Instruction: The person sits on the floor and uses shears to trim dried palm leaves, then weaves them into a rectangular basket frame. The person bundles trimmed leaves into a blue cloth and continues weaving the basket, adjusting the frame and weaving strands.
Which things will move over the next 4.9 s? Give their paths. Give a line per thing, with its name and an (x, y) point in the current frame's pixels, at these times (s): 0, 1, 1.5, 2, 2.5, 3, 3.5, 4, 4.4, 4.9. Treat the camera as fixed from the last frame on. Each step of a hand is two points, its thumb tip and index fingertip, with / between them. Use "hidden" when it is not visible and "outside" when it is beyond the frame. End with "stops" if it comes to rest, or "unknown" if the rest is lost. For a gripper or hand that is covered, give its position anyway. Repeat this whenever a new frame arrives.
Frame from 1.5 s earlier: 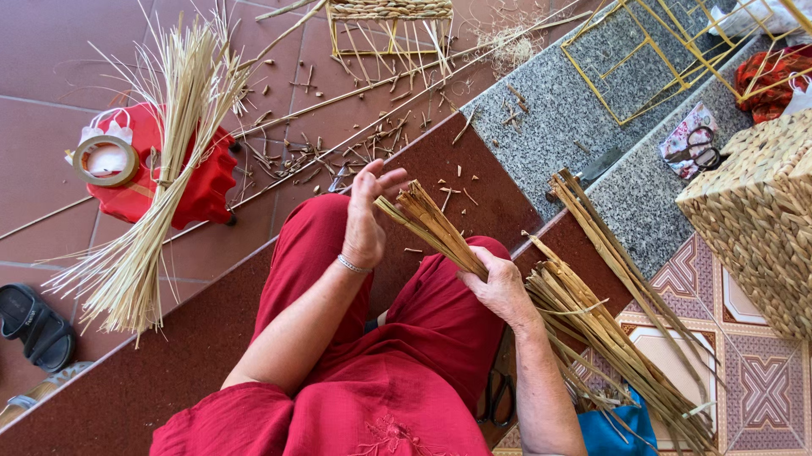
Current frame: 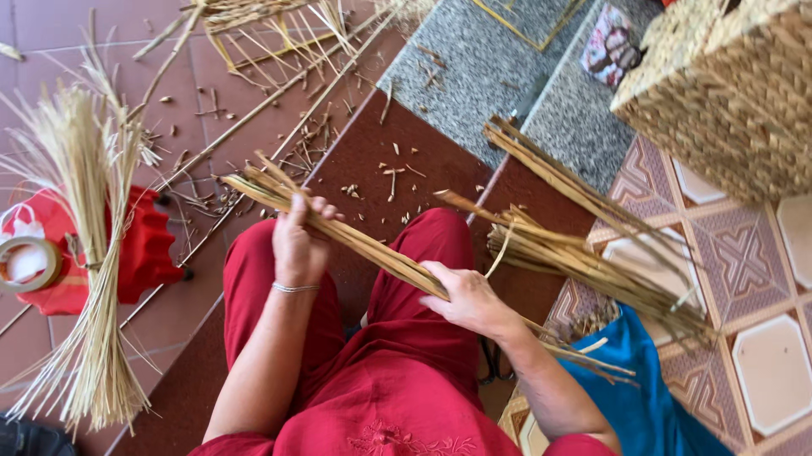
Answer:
bunch of dried palm leaves: (400, 266) (406, 267) (411, 272) (413, 280) (367, 257) (329, 245) (364, 251) (386, 254) (388, 273) (384, 270)
large black shears: (492, 355) (492, 355) (492, 355) (492, 355) (492, 355) (493, 337) (505, 349) (520, 339) (401, 269) (381, 261)
left hand: (295, 193)/(306, 193) (345, 199)/(346, 189) (350, 199)/(357, 197) (355, 205)/(363, 210) (257, 197)/(274, 209) (177, 198)/(199, 211) (243, 190)/(249, 196) (311, 200)/(305, 196) (324, 220)/(321, 206) (340, 212)/(345, 205)
right hand: (420, 302)/(419, 265) (421, 205)/(428, 197) (396, 246)/(398, 245) (458, 317)/(458, 303) (556, 286)/(563, 281) (492, 360)/(505, 349) (499, 366)/(517, 346) (537, 368)/(517, 322) (402, 309)/(412, 240) (376, 291)/(388, 231)

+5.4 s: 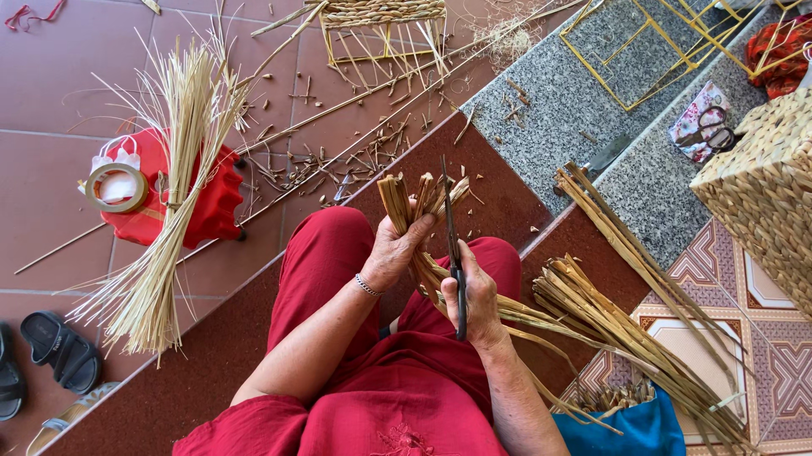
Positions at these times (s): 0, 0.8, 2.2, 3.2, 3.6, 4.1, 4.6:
right hand: (444, 277)/(461, 237) (456, 295)/(451, 254) (454, 277)/(458, 246) (455, 290)/(458, 251) (454, 284)/(464, 244) (457, 280)/(455, 253) (470, 272)/(456, 252)

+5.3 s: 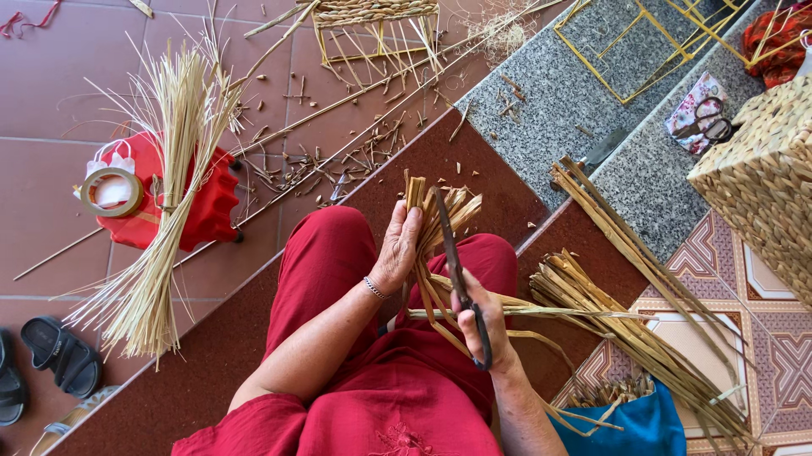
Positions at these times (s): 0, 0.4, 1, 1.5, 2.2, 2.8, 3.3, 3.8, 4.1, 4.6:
bunch of dried palm leaves: (434, 291) (432, 292) (433, 293) (431, 294) (442, 285) (420, 234) (419, 239) (419, 257) (408, 260) (432, 257)
large black shears: (459, 285) (450, 282) (458, 274) (456, 271) (499, 267) (552, 428) (533, 415) (562, 409) stops
left hand: (415, 212)/(428, 207) (414, 212)/(420, 206) (427, 221)/(430, 221) (426, 219)/(430, 222) (423, 213)/(409, 193) (330, 157)/(339, 160) (325, 153)/(327, 164) (291, 183)/(317, 190) (224, 222)/(248, 229) (195, 236)/(176, 213)
right hand: (465, 311)/(452, 263) (452, 306)/(446, 268) (455, 289)/(461, 250) (443, 279)/(455, 254) (503, 296)/(488, 256) (526, 445)/(547, 407) (521, 434)/(542, 406) (487, 294)/(451, 264) (480, 250)/(466, 249) (457, 244)/(445, 247)

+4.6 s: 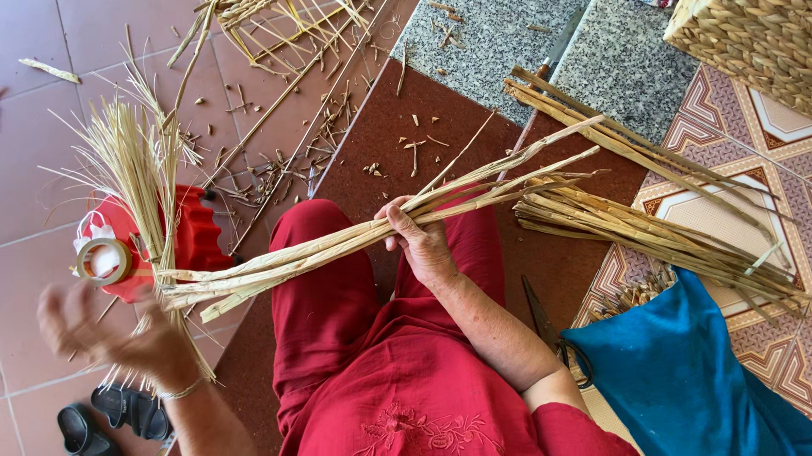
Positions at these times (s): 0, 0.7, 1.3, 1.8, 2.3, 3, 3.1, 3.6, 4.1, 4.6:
bunch of dried palm leaves: (374, 232) (346, 172) (298, 170) (282, 178) (262, 187) (265, 186) (263, 187) (273, 189) (288, 196) (294, 206)
large black shears: (552, 337) (553, 333) (554, 331) (551, 334) (563, 342) (395, 239) (390, 230) (392, 237) (384, 238) (407, 203)
left hand: (137, 298)/(96, 287) (340, 203)/(343, 198) (304, 215)/(298, 201) (293, 208)/(293, 208) (283, 205)/(280, 211) (283, 208)/(289, 215) (283, 209)/(288, 215) (289, 210)/(293, 212) (302, 215)/(306, 216) (306, 224)/(307, 217)
right hand: (393, 210)/(386, 217) (505, 264)/(501, 257) (550, 344)/(570, 326) (554, 348)/(574, 325) (558, 343)/(583, 325) (425, 237)/(408, 211) (419, 227)/(402, 209) (421, 242)/(411, 216) (409, 236)/(399, 221) (447, 201)/(423, 177)

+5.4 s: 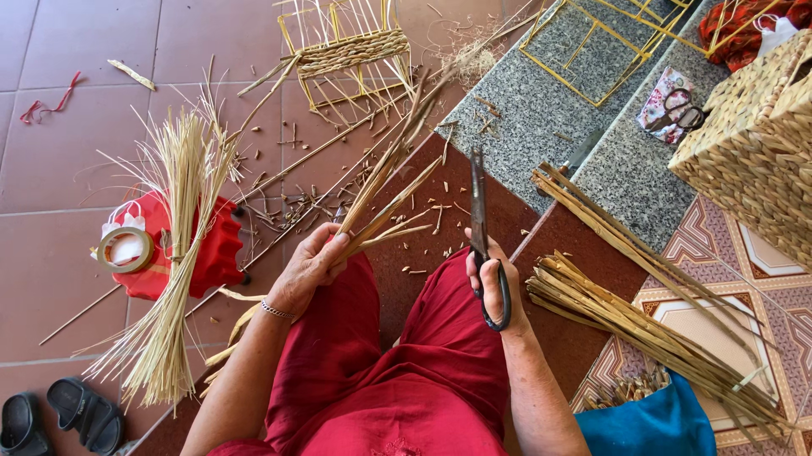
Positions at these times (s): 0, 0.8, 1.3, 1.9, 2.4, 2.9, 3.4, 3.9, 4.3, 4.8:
bunch of dried palm leaves: (345, 238) (347, 256) (341, 260) (346, 265) (302, 225) (251, 134) (386, 148) (584, 278) (670, 347) (635, 356)
large black shears: (481, 246) (483, 250) (491, 240) (478, 250) (519, 307) (526, 392) (509, 386) (516, 405) stops
left hand: (342, 240)/(351, 243) (352, 252)/(358, 266) (354, 253)/(360, 269) (352, 261)/(362, 273) (328, 241)/(325, 205) (293, 127)/(302, 133) (416, 158)/(415, 162) (558, 282)/(571, 251) (492, 271)/(509, 220) (421, 251)/(421, 217)
right hand: (493, 264)/(470, 233) (489, 267)/(476, 225) (496, 256)/(476, 240) (492, 264)/(465, 244) (506, 313)/(521, 296) (520, 409)/(538, 386) (502, 400)/(520, 393) (453, 268)/(466, 251) (656, 334)/(642, 326) (631, 357)/(620, 359)

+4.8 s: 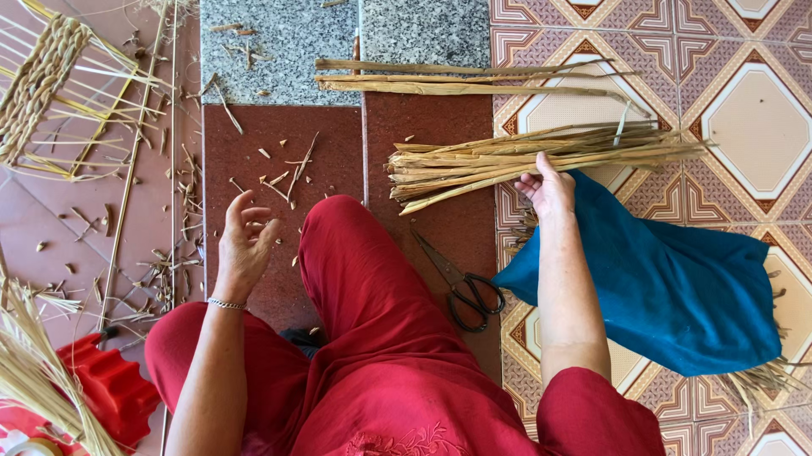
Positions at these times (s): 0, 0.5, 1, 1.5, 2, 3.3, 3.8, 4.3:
small bunch of dried palm leaves: (459, 80) (459, 80) (459, 80) (458, 92) (243, 138) (120, 365) (102, 353) (55, 345)
left hand: (277, 223)/(248, 192) (273, 224)/(250, 197) (270, 231)/(249, 207) (277, 228)/(256, 203) (259, 203)/(246, 175) (135, 245)/(147, 233) (51, 307)/(60, 298) (57, 321)/(65, 311)
right hand: (541, 154)/(535, 162) (538, 158)/(540, 160) (447, 124)/(439, 83) (440, 110)/(431, 92) (317, 128)/(295, 105) (245, 268)/(240, 248) (341, 208)/(353, 198) (332, 187)/(336, 182)

